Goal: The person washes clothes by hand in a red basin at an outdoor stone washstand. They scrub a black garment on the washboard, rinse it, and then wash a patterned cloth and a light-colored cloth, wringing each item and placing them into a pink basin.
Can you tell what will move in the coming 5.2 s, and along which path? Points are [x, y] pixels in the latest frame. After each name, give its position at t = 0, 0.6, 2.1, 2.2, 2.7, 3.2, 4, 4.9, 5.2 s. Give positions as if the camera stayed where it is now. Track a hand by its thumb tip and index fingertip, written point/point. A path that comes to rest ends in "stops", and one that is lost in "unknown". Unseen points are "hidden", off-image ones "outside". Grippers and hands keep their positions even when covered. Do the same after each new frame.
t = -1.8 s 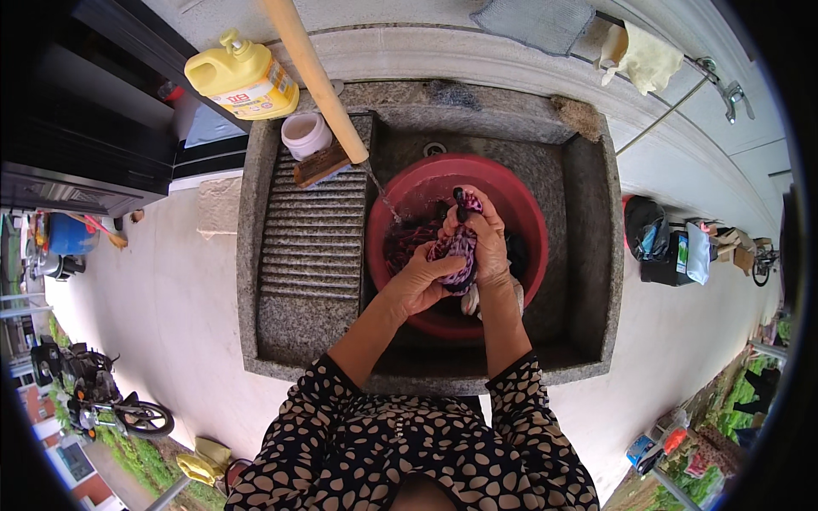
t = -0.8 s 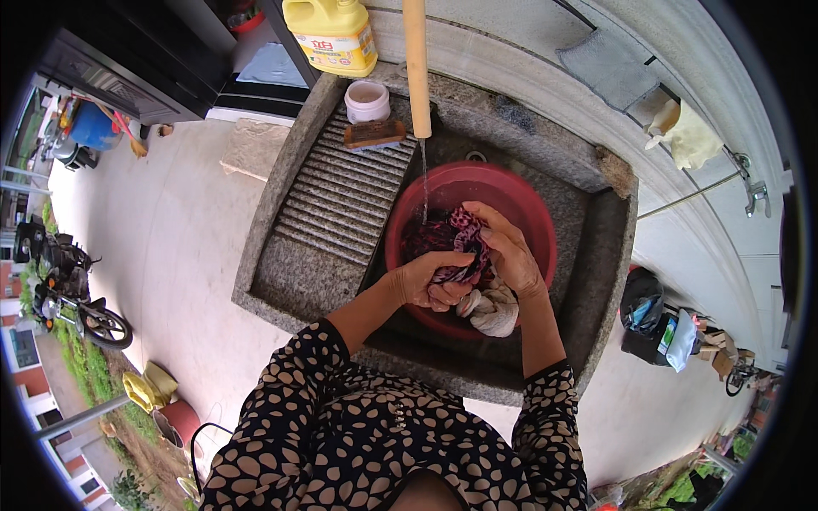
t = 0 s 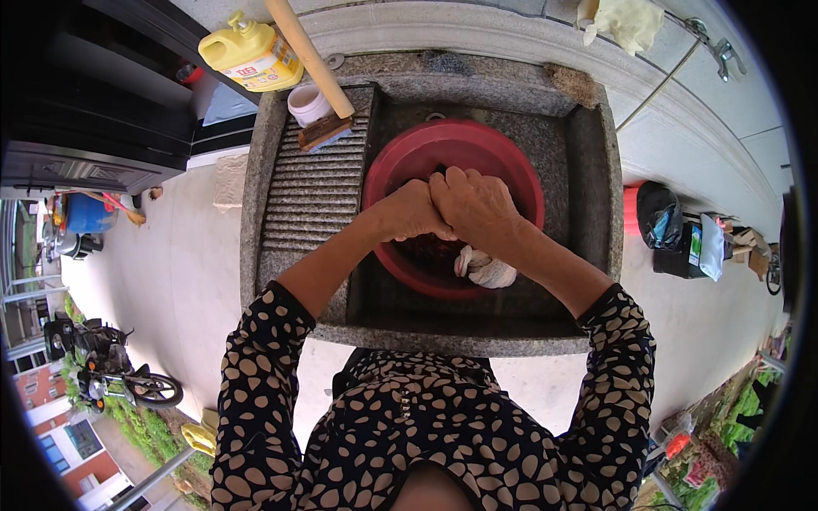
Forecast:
pink leopard-print cloth: [398, 205] [454, 216] hidden [462, 218] [470, 222] [467, 246] [449, 286] [498, 283] [490, 300]
left hand: [446, 236]/[432, 226] [441, 203]/[438, 197] [457, 232]/[449, 205] [467, 193]/[457, 182] [464, 182]/[461, 173] [479, 248]/[480, 202] [458, 241]/[447, 232] [485, 209]/[484, 204] [436, 241]/[438, 207]
right hand: [446, 208]/[441, 189] [441, 236]/[436, 219] [469, 209]/[475, 195] [492, 205]/[495, 188] [472, 216]/[475, 202] [495, 217]/[481, 197] [474, 229]/[477, 221] [472, 256]/[481, 247] [448, 248]/[456, 226]

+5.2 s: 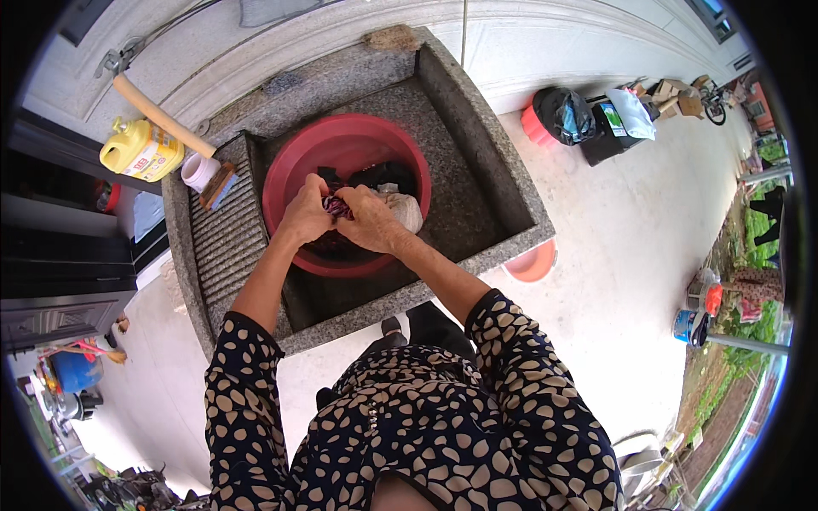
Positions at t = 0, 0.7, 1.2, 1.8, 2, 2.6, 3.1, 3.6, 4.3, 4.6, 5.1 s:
pink leopard-print cloth: [336, 206] [501, 310] [567, 306] [555, 264] [538, 259] [243, 253] stops
pink plastic basin: [530, 262] [530, 262] [530, 262] [530, 262] [530, 262] [538, 246] [602, 238] [528, 216] [226, 281] [230, 268] [228, 265]
left hand: [335, 222]/[322, 192] [498, 323]/[499, 298] [573, 304]/[562, 284] [521, 277]/[518, 274] [504, 294]/[502, 292] [504, 292]/[503, 288] [652, 337]/[673, 338] [654, 461]/[683, 448] outside [265, 459]/[285, 470] [343, 258]/[307, 264]
right hand: [342, 219]/[342, 198] [544, 289]/[536, 288] [574, 311]/[571, 300] [563, 269]/[563, 263] [540, 266]/[544, 261] [533, 274]/[531, 278] [606, 290]/[601, 281] [589, 239]/[574, 223] [286, 260]/[283, 252] [293, 242]/[296, 253] [425, 171]/[435, 145]

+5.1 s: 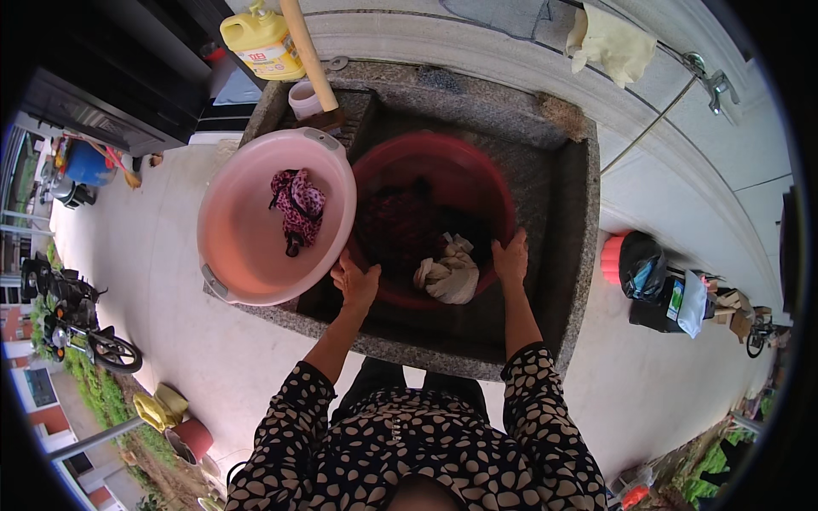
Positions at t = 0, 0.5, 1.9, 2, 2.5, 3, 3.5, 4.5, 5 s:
pink plastic basin: [276, 217] [276, 217] [276, 217] [276, 217] [276, 217] [276, 217] [276, 217] [271, 210] [358, 215]
red plastic basin: [431, 218] [442, 228] [449, 235] [449, 235] [449, 235] [449, 237] [429, 231] [416, 208] [416, 208]
dark red-patterned garment: [397, 222] [397, 222] [429, 239] [421, 244] [453, 221] [421, 220] [389, 202] stops
black garment: [461, 227] [461, 227] [465, 199] [418, 163] stops
left hand: [377, 269]/[342, 251] [402, 298]/[379, 293] [407, 216]/[396, 227] [411, 228]/[394, 231] [407, 262]/[400, 232] [376, 254]/[365, 255] [349, 251]/[344, 257] [289, 274]/[319, 283] [286, 285]/[304, 280]
right hand: [498, 243]/[521, 225] [522, 237]/[533, 216] [455, 224]/[462, 211] [432, 261]/[436, 252] [480, 203]/[488, 221] [433, 261]/[440, 235] [414, 222]/[410, 201] [367, 249]/[376, 246] [384, 264]/[391, 256]

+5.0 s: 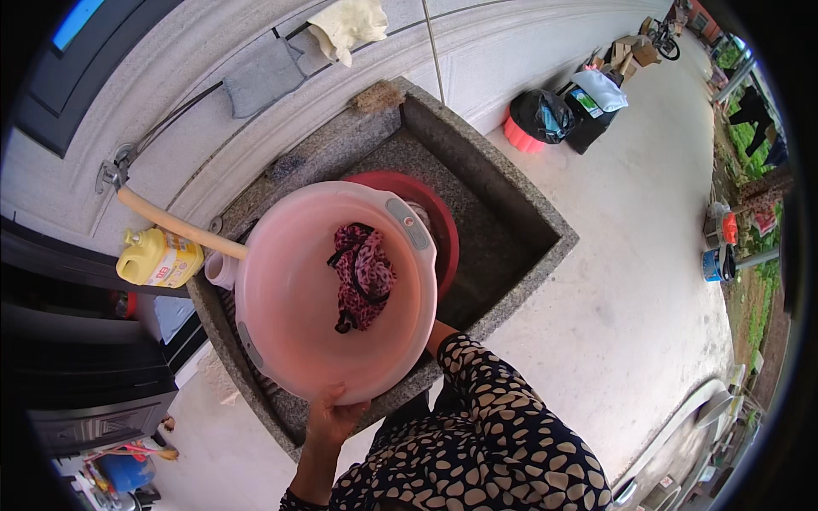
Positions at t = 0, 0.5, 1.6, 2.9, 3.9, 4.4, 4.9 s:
pink plastic basin: [336, 291] [547, 217] [551, 210] stops
light beige cloth: [422, 220] [422, 220] [422, 220] [422, 220] [394, 241] [362, 249] [334, 274]
dark red-patterned garment: [351, 269] [351, 269] [335, 254] [393, 286] [406, 245] stops
left hand: [340, 385]/[349, 370] [515, 291]/[519, 286] [322, 260]/[336, 252] [389, 324]/[368, 315] [374, 299]/[372, 281] [343, 265]/[361, 267] [325, 263]/[339, 254]
right hand: [393, 312]/[392, 302] [385, 312]/[384, 301] [313, 290]/[320, 273] [385, 270]/[383, 252] [420, 238]/[421, 213] [365, 259]/[367, 237] [311, 269]/[324, 264]

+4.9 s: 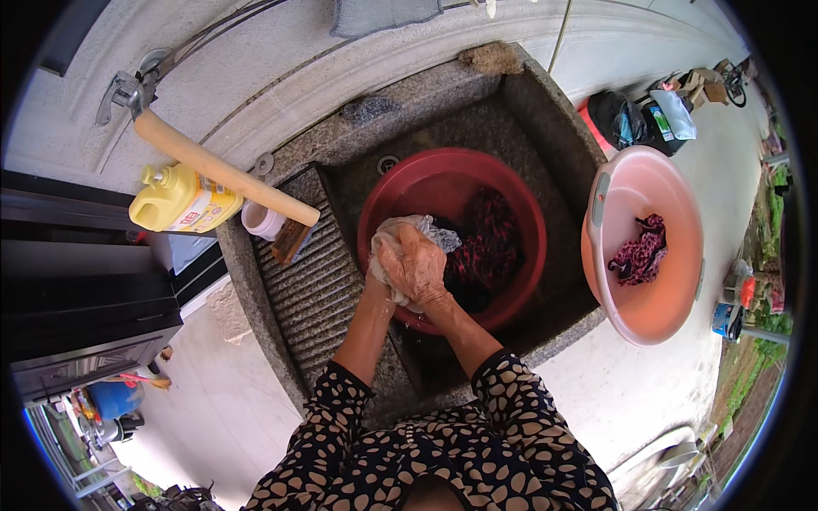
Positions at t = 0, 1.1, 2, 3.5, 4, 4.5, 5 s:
light beige cloth: [406, 255] [428, 224] [445, 260] [445, 280] [434, 281] [431, 243] [435, 245]
left hand: [392, 236]/[410, 229] [394, 239]/[394, 232] [425, 281]/[418, 278] [389, 247]/[413, 248] [392, 243]/[412, 250] [418, 226]/[402, 216] [390, 211]/[416, 216]
right hand: [382, 247]/[396, 242] [440, 209]/[442, 189] [477, 234]/[480, 226] [390, 238]/[403, 249] [397, 241]/[408, 251] [443, 212]/[452, 199] [394, 256]/[398, 241]

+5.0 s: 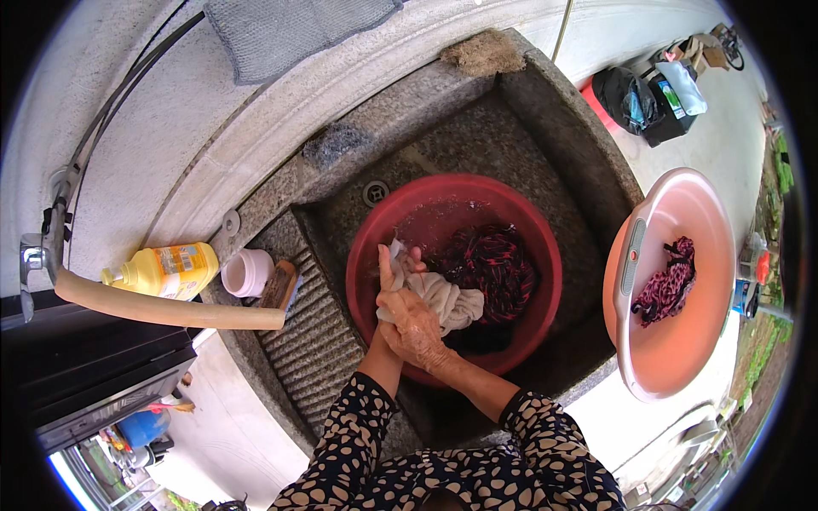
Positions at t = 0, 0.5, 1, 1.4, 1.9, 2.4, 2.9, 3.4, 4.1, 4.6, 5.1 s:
light beige cloth: [435, 296] [438, 307] [433, 290] [436, 275] [463, 293] [438, 287] [425, 255] [440, 261] [346, 398] [371, 348] [385, 334]
left hand: [383, 250]/[413, 252] [372, 270]/[389, 280] [416, 260]/[403, 250] [416, 250]/[406, 240] [378, 199]/[344, 152] [344, 243]/[308, 223] [420, 287]/[416, 267] [440, 313]/[421, 294] [315, 503]/[303, 496] [328, 467]/[323, 457] [360, 447]/[355, 436]
right hand: [390, 312]/[392, 296] [386, 299]/[384, 283] [441, 241]/[445, 224] [457, 215]/[462, 214] [599, 122]/[583, 98] [514, 199]/[500, 168] [437, 268]/[438, 261] [440, 300]/[438, 291] [416, 289]/[413, 265] [476, 216]/[473, 204] [415, 281]/[408, 270]

